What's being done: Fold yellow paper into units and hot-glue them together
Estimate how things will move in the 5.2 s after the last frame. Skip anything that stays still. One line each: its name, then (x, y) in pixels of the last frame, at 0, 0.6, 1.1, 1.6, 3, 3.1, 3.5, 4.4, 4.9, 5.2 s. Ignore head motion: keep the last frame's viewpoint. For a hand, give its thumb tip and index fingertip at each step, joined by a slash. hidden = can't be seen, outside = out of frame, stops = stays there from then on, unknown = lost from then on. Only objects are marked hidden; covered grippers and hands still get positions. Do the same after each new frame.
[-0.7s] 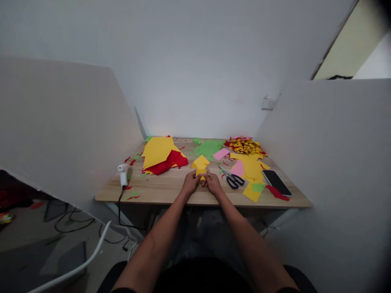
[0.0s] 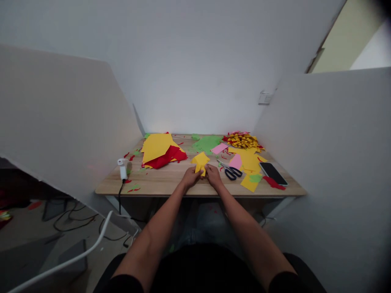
folded yellow paper unit: (201, 163) (196, 160) (197, 157) (192, 157) (197, 158) (196, 160) (200, 162) (202, 164) (201, 161) (201, 160)

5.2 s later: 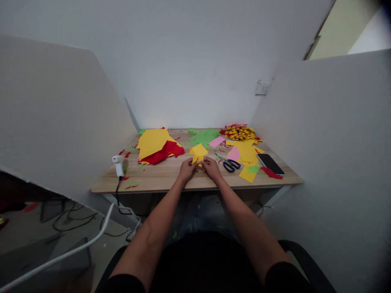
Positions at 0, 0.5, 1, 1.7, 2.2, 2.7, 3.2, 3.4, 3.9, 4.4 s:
folded yellow paper unit: (199, 154) (199, 153) (195, 152) (196, 156) (197, 163) (197, 163) (199, 163) (199, 158) stops
left hand: (198, 160)/(199, 160) (195, 158)/(197, 161) (198, 160)/(198, 160) (195, 158)/(195, 159) (187, 157)/(185, 156) (191, 159)/(189, 160) (194, 162)/(191, 164) (192, 160)/(190, 161) (193, 159)/(191, 158) (194, 160)/(194, 161)
right hand: (199, 161)/(199, 161) (197, 162)/(198, 161) (198, 162)/(198, 162) (199, 162)/(200, 162) (206, 159)/(208, 158) (203, 161)/(205, 161) stops

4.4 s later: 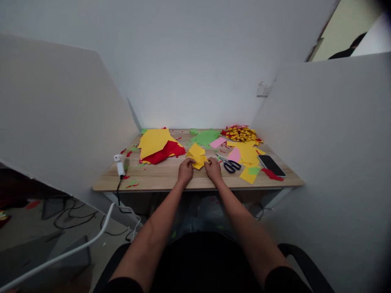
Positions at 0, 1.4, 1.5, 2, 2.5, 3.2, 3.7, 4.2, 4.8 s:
right hand: (203, 160)/(205, 160) (204, 160)/(205, 157) (204, 160)/(205, 157) (202, 160)/(203, 159) (202, 160)/(203, 158) (200, 162)/(201, 160) (202, 160)/(204, 157) (203, 159)/(203, 157) (197, 165)/(198, 164)

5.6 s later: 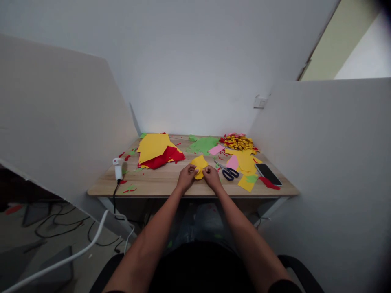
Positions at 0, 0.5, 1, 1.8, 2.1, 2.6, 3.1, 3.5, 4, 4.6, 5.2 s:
folded yellow paper unit: (199, 166) (193, 167) (201, 167) (205, 166) (210, 168) (208, 168) (205, 170) (199, 167) (200, 165) (203, 167) (199, 176)
left hand: (196, 168)/(196, 167) (191, 165)/(192, 164) (197, 168)/(197, 167) (200, 170)/(200, 174) (203, 174)/(203, 176) (205, 179)/(204, 179) (205, 178)/(203, 181) (201, 173)/(202, 173) stops
right hand: (201, 169)/(202, 168) (198, 170)/(198, 169) (198, 171)/(198, 170) (201, 170)/(201, 171) (206, 167)/(206, 166) (205, 167)/(204, 167) (203, 170)/(202, 170) (204, 168)/(203, 170) (205, 167)/(204, 169) (209, 164)/(209, 163) (202, 172)/(200, 170)

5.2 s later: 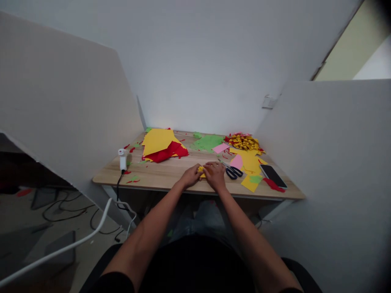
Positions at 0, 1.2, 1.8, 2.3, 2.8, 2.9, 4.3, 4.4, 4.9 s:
folded yellow paper unit: (202, 172) (205, 168) (201, 163) (205, 164) (207, 165) (206, 165) (206, 167) (207, 166) (205, 169)
right hand: (205, 168)/(204, 166) (211, 163)/(211, 162) stops

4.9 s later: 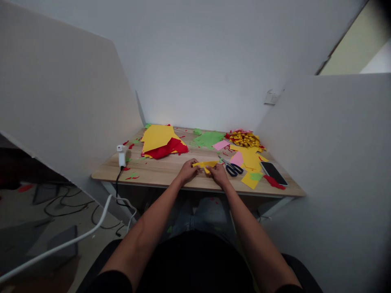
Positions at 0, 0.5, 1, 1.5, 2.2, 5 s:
folded yellow paper unit: (205, 166) (204, 166) (203, 170) (199, 170) stops
left hand: (202, 163)/(202, 166) (202, 164)/(201, 167) (199, 168)/(199, 166) (196, 171)/(198, 170) (197, 170)/(198, 170) (197, 178)/(203, 173)
right hand: (205, 165)/(205, 166) (202, 167)/(202, 168) (205, 168)/(206, 167) (204, 172)/(199, 169) (207, 177)/(200, 171) (205, 173)/(204, 170)

